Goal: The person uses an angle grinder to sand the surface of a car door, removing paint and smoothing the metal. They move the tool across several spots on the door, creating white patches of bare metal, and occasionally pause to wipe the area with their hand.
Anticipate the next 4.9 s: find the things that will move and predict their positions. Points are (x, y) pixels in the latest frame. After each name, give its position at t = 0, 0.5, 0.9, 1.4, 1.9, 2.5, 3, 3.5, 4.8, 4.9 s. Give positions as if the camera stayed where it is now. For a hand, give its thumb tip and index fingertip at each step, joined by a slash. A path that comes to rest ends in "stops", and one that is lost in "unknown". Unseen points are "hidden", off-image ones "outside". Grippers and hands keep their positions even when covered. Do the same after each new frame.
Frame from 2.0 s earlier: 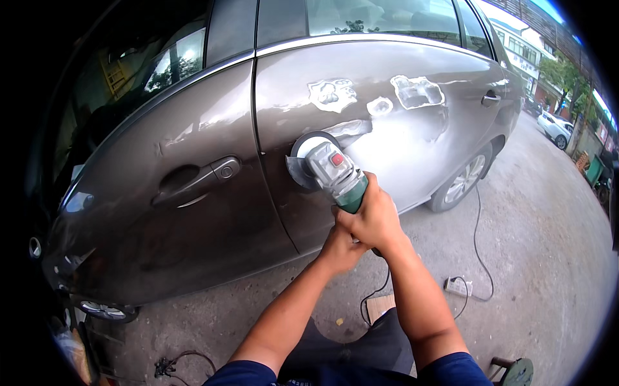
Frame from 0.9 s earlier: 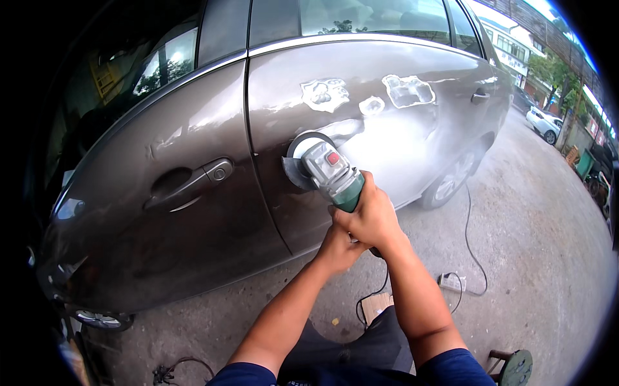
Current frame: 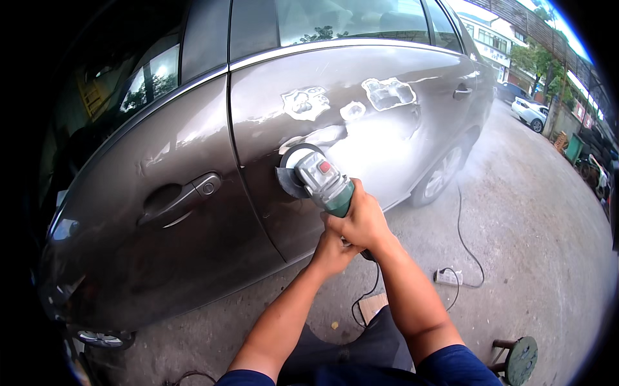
green and silver angle grinder: (320, 179) (324, 175) (333, 169) (315, 175) (326, 169) (304, 186) (301, 188) (305, 186) (302, 187) (307, 182)
left hand: (367, 240)/(358, 213) (370, 237)/(361, 210) (371, 234)/(362, 209) (368, 240)/(360, 211) (372, 236)/(362, 208) (359, 244)/(353, 220) (355, 247)/(350, 221) (358, 245)/(349, 220) stops
right hand: (332, 213)/(349, 184) (335, 211)/(353, 183) (339, 207)/(357, 181) (332, 213)/(348, 181) (336, 208)/(356, 180) (321, 221)/(335, 186) stops

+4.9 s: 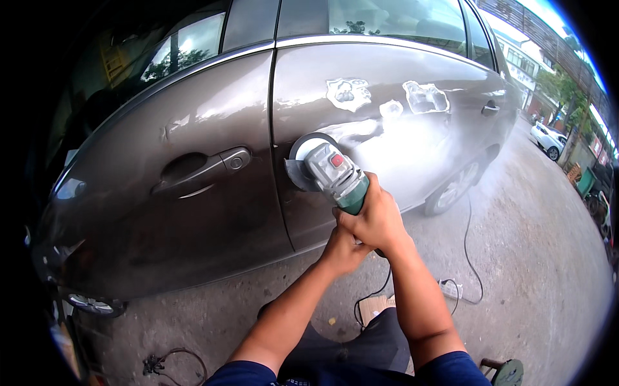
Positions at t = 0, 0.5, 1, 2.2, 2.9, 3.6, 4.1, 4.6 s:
green and silver angle grinder: (332, 172) (324, 173) (318, 176) (312, 176) (318, 175) (331, 171) (331, 171) (322, 174)
right hand: (342, 214)/(359, 179) (338, 216)/(355, 180) (334, 219)/(350, 180) (330, 220)/(346, 178) (331, 216)/(349, 181) (341, 213)/(359, 182) (343, 213)/(360, 179) (337, 216)/(352, 178)

